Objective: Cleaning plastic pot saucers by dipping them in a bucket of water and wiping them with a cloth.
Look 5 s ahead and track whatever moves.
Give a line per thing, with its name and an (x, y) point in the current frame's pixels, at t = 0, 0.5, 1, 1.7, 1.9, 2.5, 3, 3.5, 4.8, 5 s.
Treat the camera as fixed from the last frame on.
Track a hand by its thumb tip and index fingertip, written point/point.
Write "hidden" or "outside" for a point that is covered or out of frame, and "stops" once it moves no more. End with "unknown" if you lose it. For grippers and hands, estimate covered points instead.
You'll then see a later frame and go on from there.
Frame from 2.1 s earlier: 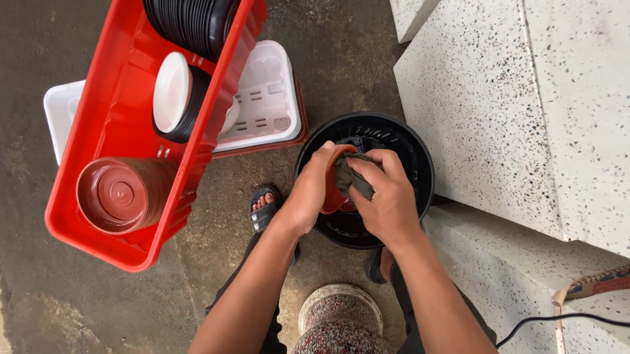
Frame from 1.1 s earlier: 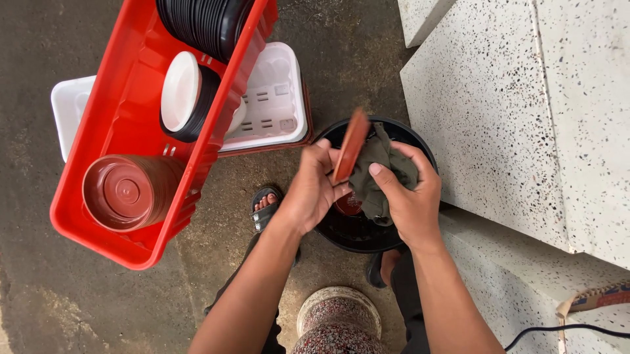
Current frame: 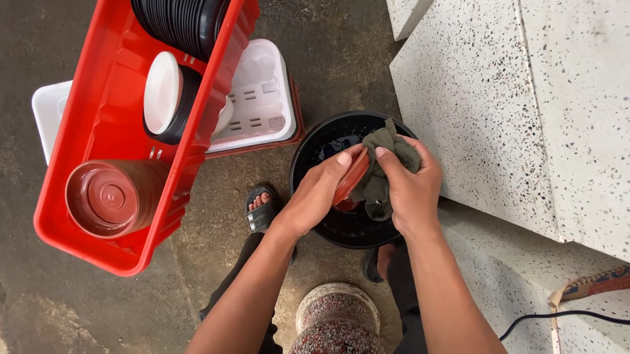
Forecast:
olive green cloth: (384, 167) (362, 167) (371, 163) (329, 196) (349, 173) (377, 159) (374, 157) (364, 166) (362, 167) (357, 171)
red-brown plastic saucer: (351, 175) (332, 177) (338, 176) (297, 153) (300, 155) (336, 182) (338, 185) (335, 189) (322, 169) (330, 179)
left hand: (347, 153)/(361, 141) (331, 138)/(352, 141) (338, 144)/(355, 146) (265, 125)/(303, 121) (268, 129)/(311, 119) (335, 152)/(353, 155) (337, 153)/(350, 163) (343, 152)/(350, 168) (306, 138)/(339, 137) (331, 148)/(353, 154)
right hand: (375, 146)/(386, 136) (354, 166)/(362, 152) (359, 164)/(368, 150) (321, 205)/(313, 201) (346, 183)/(344, 175) (371, 157)/(376, 144) (370, 158)/(374, 147) (358, 163)/(360, 153) (360, 170)/(360, 157) (347, 176)/(350, 157)

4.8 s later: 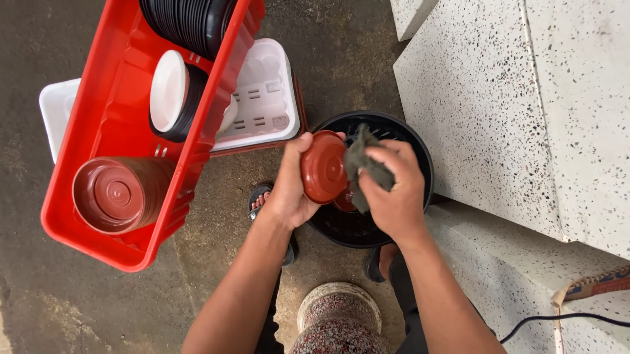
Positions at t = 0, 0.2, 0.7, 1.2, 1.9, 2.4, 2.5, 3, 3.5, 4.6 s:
olive green cloth: (365, 165) (360, 169) (354, 172) (363, 167) (349, 176) (371, 157) (361, 165) (360, 169) (337, 192) (377, 181)
red-brown plastic saucer: (325, 167) (333, 177) (332, 173) (335, 177) (311, 156) (336, 183) (334, 184) (311, 161) (295, 159) (342, 178)
left hand: (309, 135)/(342, 135) (334, 146)/(355, 152) (333, 137)/(349, 139) (336, 137)/(351, 130) (286, 132)/(319, 117) (340, 155)/(361, 152) (333, 151)/(359, 155) (285, 139)/(322, 121) (266, 143)/(285, 132) (330, 164)/(354, 139)
right hand: (363, 168)/(363, 155) (350, 173)/(353, 154) (350, 173)/(349, 160) (355, 169)/(362, 157) (346, 182)/(350, 173) (368, 160)/(376, 149) (356, 167)/(361, 157) (355, 164)/(367, 146) (327, 189)/(341, 171) (374, 170)/(383, 156)

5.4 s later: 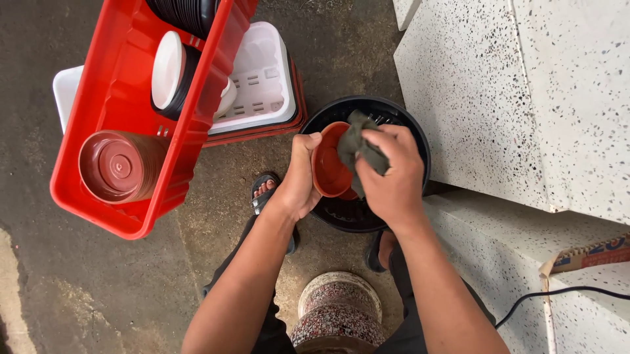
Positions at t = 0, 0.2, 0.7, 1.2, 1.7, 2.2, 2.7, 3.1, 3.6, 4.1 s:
olive green cloth: (360, 146) (353, 151) (342, 186) (370, 170) (377, 170) (424, 150) (438, 143) stops
red-brown plastic saucer: (334, 160) (332, 158) (327, 151) (101, 167) (112, 164) (105, 168) stops
red-brown plastic saucer: hidden hidden hidden (346, 182) (346, 182) (346, 182) (346, 182) (348, 184) (345, 180) (335, 164)
left hand: (320, 131)/(349, 129) (316, 126)/(347, 129) (323, 150)/(329, 119) (72, 183)/(57, 168) (111, 187)/(76, 181) (190, 180)/(176, 226) (332, 182)/(333, 172) (332, 177)/(334, 175) (334, 183)/(330, 172) (323, 162)/(314, 165)
right hand: (366, 150)/(362, 138) (352, 158)/(348, 149) (345, 186)/(333, 164) (365, 163)/(370, 139) (376, 157)/(383, 132) (446, 134)/(449, 130) (458, 128)/(458, 119) (456, 130)/(460, 116) (451, 130)/(453, 117) (456, 126)/(457, 115)

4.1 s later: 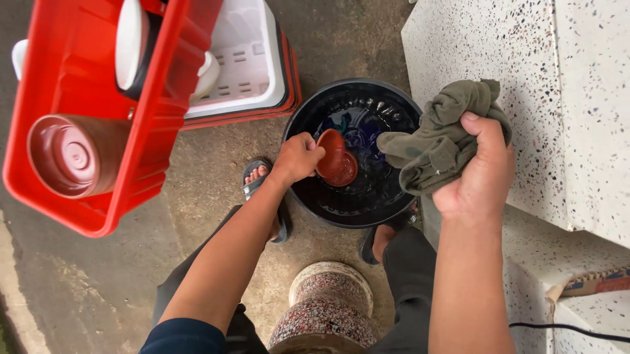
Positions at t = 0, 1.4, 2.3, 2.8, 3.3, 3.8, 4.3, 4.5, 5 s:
olive green cloth: (441, 138) (429, 136) (329, 150) (324, 144) (326, 159) (308, 154) (325, 139) (319, 173) (357, 137)
red-brown plastic saucer: (331, 152) (337, 207) (302, 148) (302, 150) (305, 148) (308, 146) (302, 145) (297, 138) (291, 133)
left hand: (319, 149)/(310, 152) (326, 207)/(334, 205) (291, 114)/(321, 100) (294, 113)/(323, 103) (296, 113)/(323, 108) (297, 112)/(330, 120) (298, 109)/(323, 103) (287, 115)/(312, 102) (268, 98)/(311, 88)
right hand: (469, 119)/(471, 106) (451, 107)/(460, 111) (326, 143)/(334, 123) (302, 137)/(318, 111) (327, 163)/(322, 152) (294, 159)/(290, 148) (329, 140)/(325, 129) (310, 162)/(309, 149) (358, 114)/(368, 97)

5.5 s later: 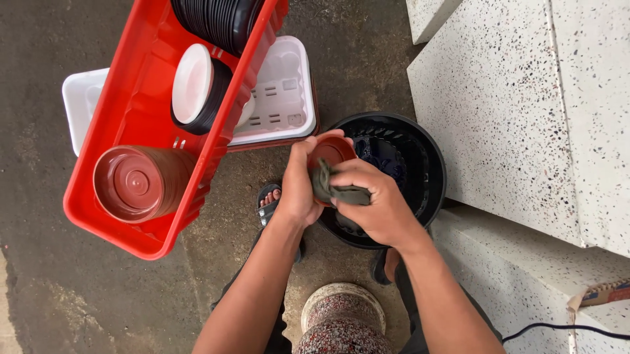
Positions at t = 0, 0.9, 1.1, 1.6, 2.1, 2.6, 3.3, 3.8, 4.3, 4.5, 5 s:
olive green cloth: (335, 187) (381, 168) (380, 167) (370, 164) (327, 193) (360, 175) (357, 189) (391, 165) (398, 155) (395, 154) (379, 164)
red-brown plastic saucer: (332, 165) (349, 167) (347, 176) (344, 180) (308, 156) (310, 152) (313, 151) (340, 164) (345, 168) (339, 167) (343, 164)
left hand: (312, 140)/(339, 129) (347, 146)/(344, 133) (358, 143)/(360, 124) (342, 133)/(340, 125) (279, 126)/(313, 132) (286, 125)/(323, 116) (299, 145)/(301, 106) (313, 152)/(351, 121) (329, 144)/(359, 124) (320, 142)/(355, 124) (327, 137)/(357, 120)
right hand: (329, 194)/(325, 185) (385, 152)/(391, 137) (376, 154)/(388, 135) (351, 166)/(374, 138) (324, 203)/(313, 188) (362, 179)/(358, 161) (343, 179)/(362, 156) (380, 156)/(401, 145) (387, 150)/(409, 138) (383, 149)/(403, 134) (373, 156)/(386, 136)

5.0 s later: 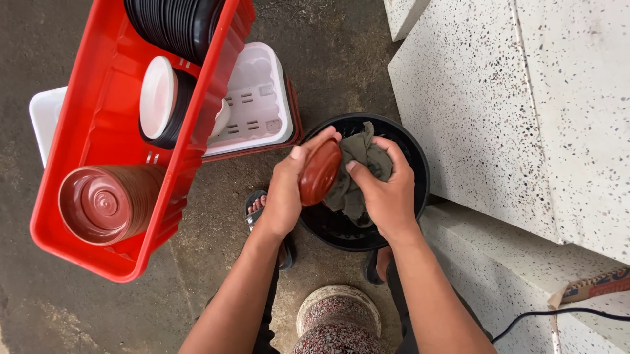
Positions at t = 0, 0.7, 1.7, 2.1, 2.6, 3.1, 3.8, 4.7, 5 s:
olive green cloth: (358, 169) (358, 169) (303, 213) (337, 181) (337, 183) (331, 189) (332, 208) (372, 297) (316, 306)
red-brown plastic saucer: (319, 172) (327, 184) (291, 169) (286, 161) (285, 163) (283, 159) (288, 171) (341, 329) (304, 329)
left hand: (300, 147)/(332, 127) (302, 147)/(340, 142) (268, 137)/(294, 136) (254, 129)/(289, 117) (253, 130)/(288, 116) (250, 138)/(273, 117) (252, 153)/(277, 124) (337, 296)/(367, 275) (290, 287)/(326, 262)
right hand: (350, 162)/(363, 141) (351, 163)/(359, 145) (301, 216)/(289, 206) (333, 181)/(327, 168) (333, 179)/(339, 162) (320, 190)/(328, 176) (328, 201)/(330, 188) (368, 292)/(375, 264) (306, 314)/(307, 288)

